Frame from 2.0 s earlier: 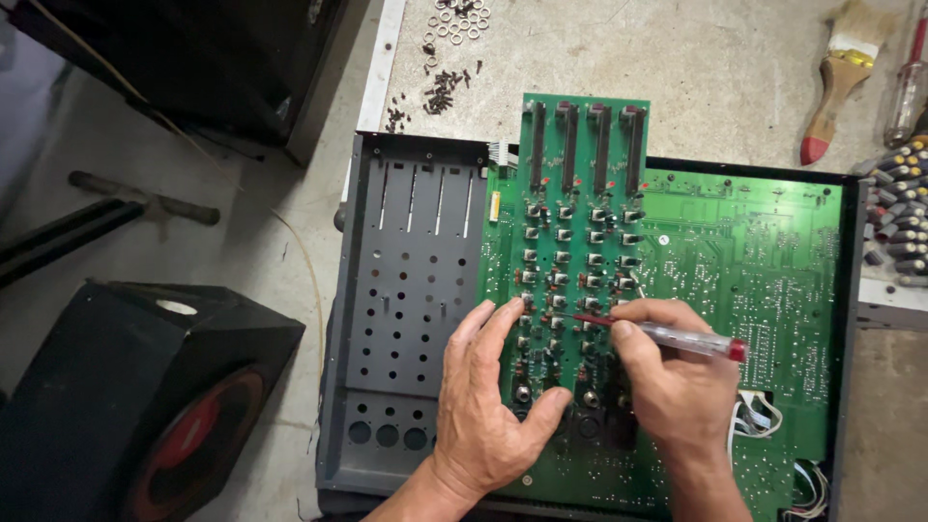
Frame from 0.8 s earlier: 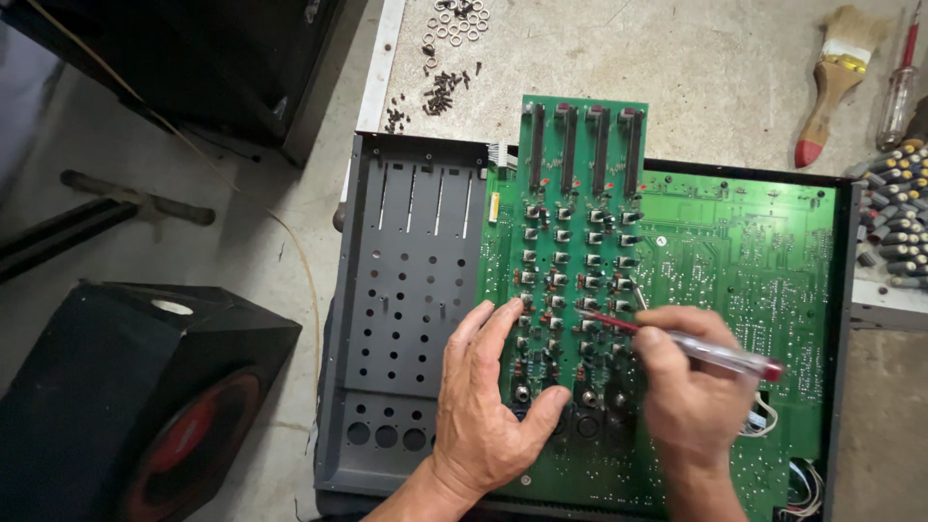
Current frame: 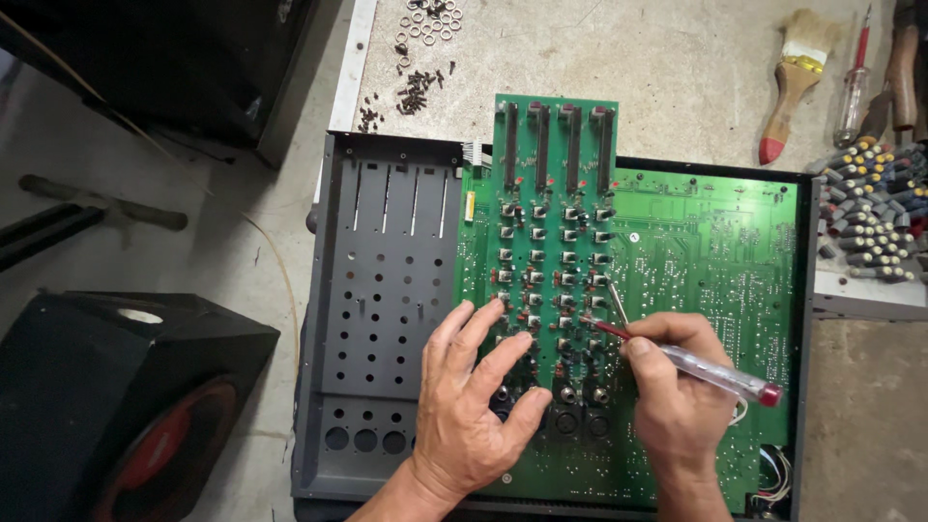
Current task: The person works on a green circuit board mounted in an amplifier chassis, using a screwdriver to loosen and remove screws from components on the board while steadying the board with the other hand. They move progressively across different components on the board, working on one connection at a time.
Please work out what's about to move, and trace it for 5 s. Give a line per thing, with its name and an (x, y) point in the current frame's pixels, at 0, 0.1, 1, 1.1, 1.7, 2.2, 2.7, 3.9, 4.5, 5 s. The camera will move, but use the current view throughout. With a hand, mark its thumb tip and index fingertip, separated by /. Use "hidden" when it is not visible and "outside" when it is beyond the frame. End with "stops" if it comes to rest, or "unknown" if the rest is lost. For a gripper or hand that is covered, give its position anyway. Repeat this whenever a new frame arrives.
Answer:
clear-handled tester screwdriver with red cap: (682, 358) (678, 359) (639, 356) (635, 358) (629, 363) (677, 346) (661, 348) (659, 345) (646, 340) (655, 352)
right hand: (640, 341)/(643, 330) (637, 342)/(639, 330) (598, 340)/(600, 327) (597, 341)/(600, 327) (592, 343)/(596, 328) (633, 331)/(636, 319) (618, 332)/(619, 322) (614, 330)/(615, 321) (608, 328)/(608, 319) (617, 335)/(618, 324)

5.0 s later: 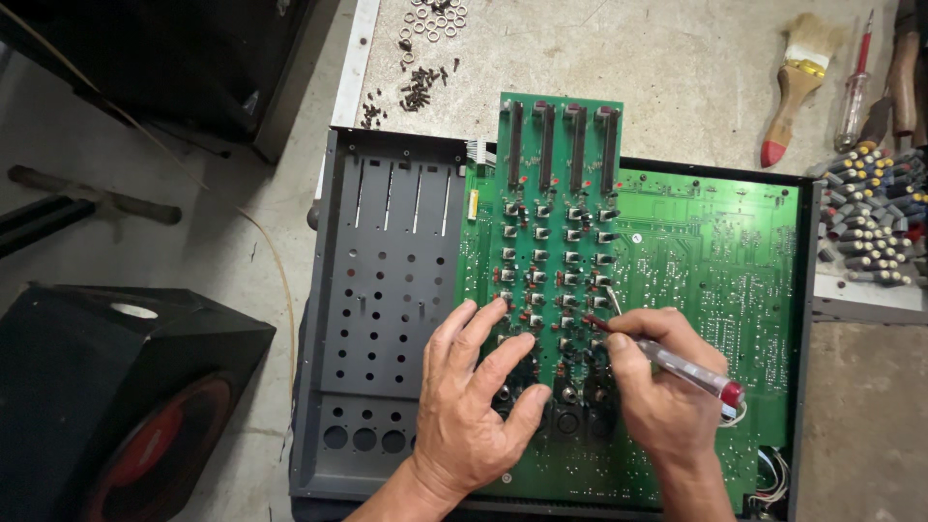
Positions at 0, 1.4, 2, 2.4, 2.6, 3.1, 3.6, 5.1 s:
clear-handled tester screwdriver with red cap: (654, 352) (662, 329) (652, 343) (645, 361) (666, 355) (648, 378) (639, 377) (657, 342)
right hand: (616, 335)/(618, 325) (620, 321)/(618, 314) (610, 330)/(611, 319) (605, 345)/(607, 330) (621, 338)/(622, 324) (614, 358)/(616, 345) (605, 355)/(605, 340) (614, 327)/(620, 318)

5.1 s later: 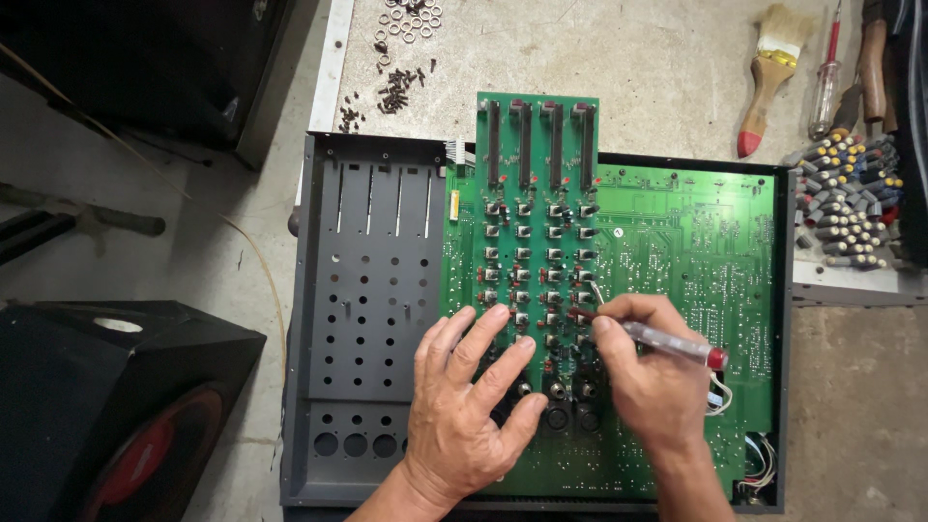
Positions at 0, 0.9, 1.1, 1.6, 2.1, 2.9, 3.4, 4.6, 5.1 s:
clear-handled tester screwdriver with red cap: (644, 334) (650, 362) (649, 367) (630, 374) (643, 352) (650, 325) (658, 348) (645, 374) (634, 386)
right hand: (601, 320)/(607, 311) (613, 342)/(619, 332) (615, 344)/(624, 332) (597, 346)/(607, 337) (605, 328)/(613, 322) (613, 312)/(618, 312) (619, 329)/(627, 321) (609, 346)/(621, 338) (603, 358)/(608, 347)

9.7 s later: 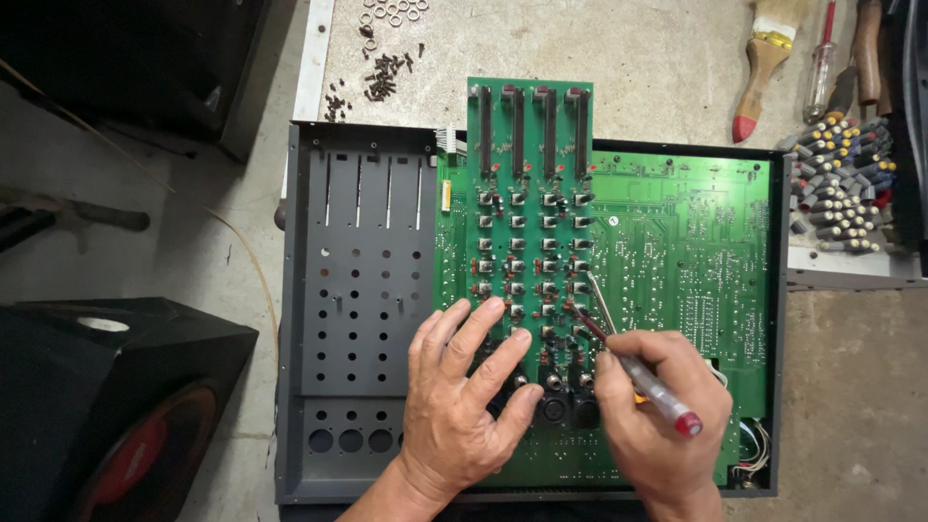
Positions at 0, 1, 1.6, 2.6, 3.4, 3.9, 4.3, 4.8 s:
clear-handled tester screwdriver with red cap: (632, 367) (629, 373) (635, 364) (623, 368) (635, 344) (689, 346) (662, 339) (655, 338)
right hand: (604, 353)/(614, 342) (600, 356)/(604, 336) (610, 349)/(620, 341) (595, 349)/(607, 331) (603, 333)/(610, 318) (644, 327)/(652, 313) (623, 327)/(628, 312) (617, 326)/(622, 309)

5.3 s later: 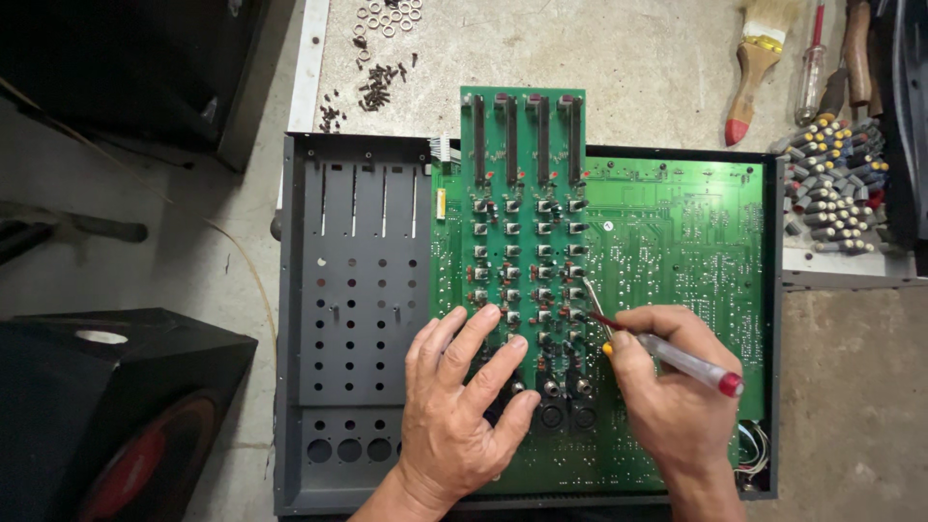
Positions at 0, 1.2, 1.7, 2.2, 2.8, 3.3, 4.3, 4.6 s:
clear-handled tester screwdriver with red cap: (661, 348) (653, 346) (647, 337) (646, 366) (609, 379) (602, 378) (617, 368) (642, 370)
right hand: (622, 333)/(625, 320) (617, 328)/(622, 315) (613, 323)/(616, 310) (623, 357)/(636, 332) (587, 359)/(602, 343) (579, 357)/(598, 345) (595, 352)/(609, 341) (621, 359)/(639, 341)

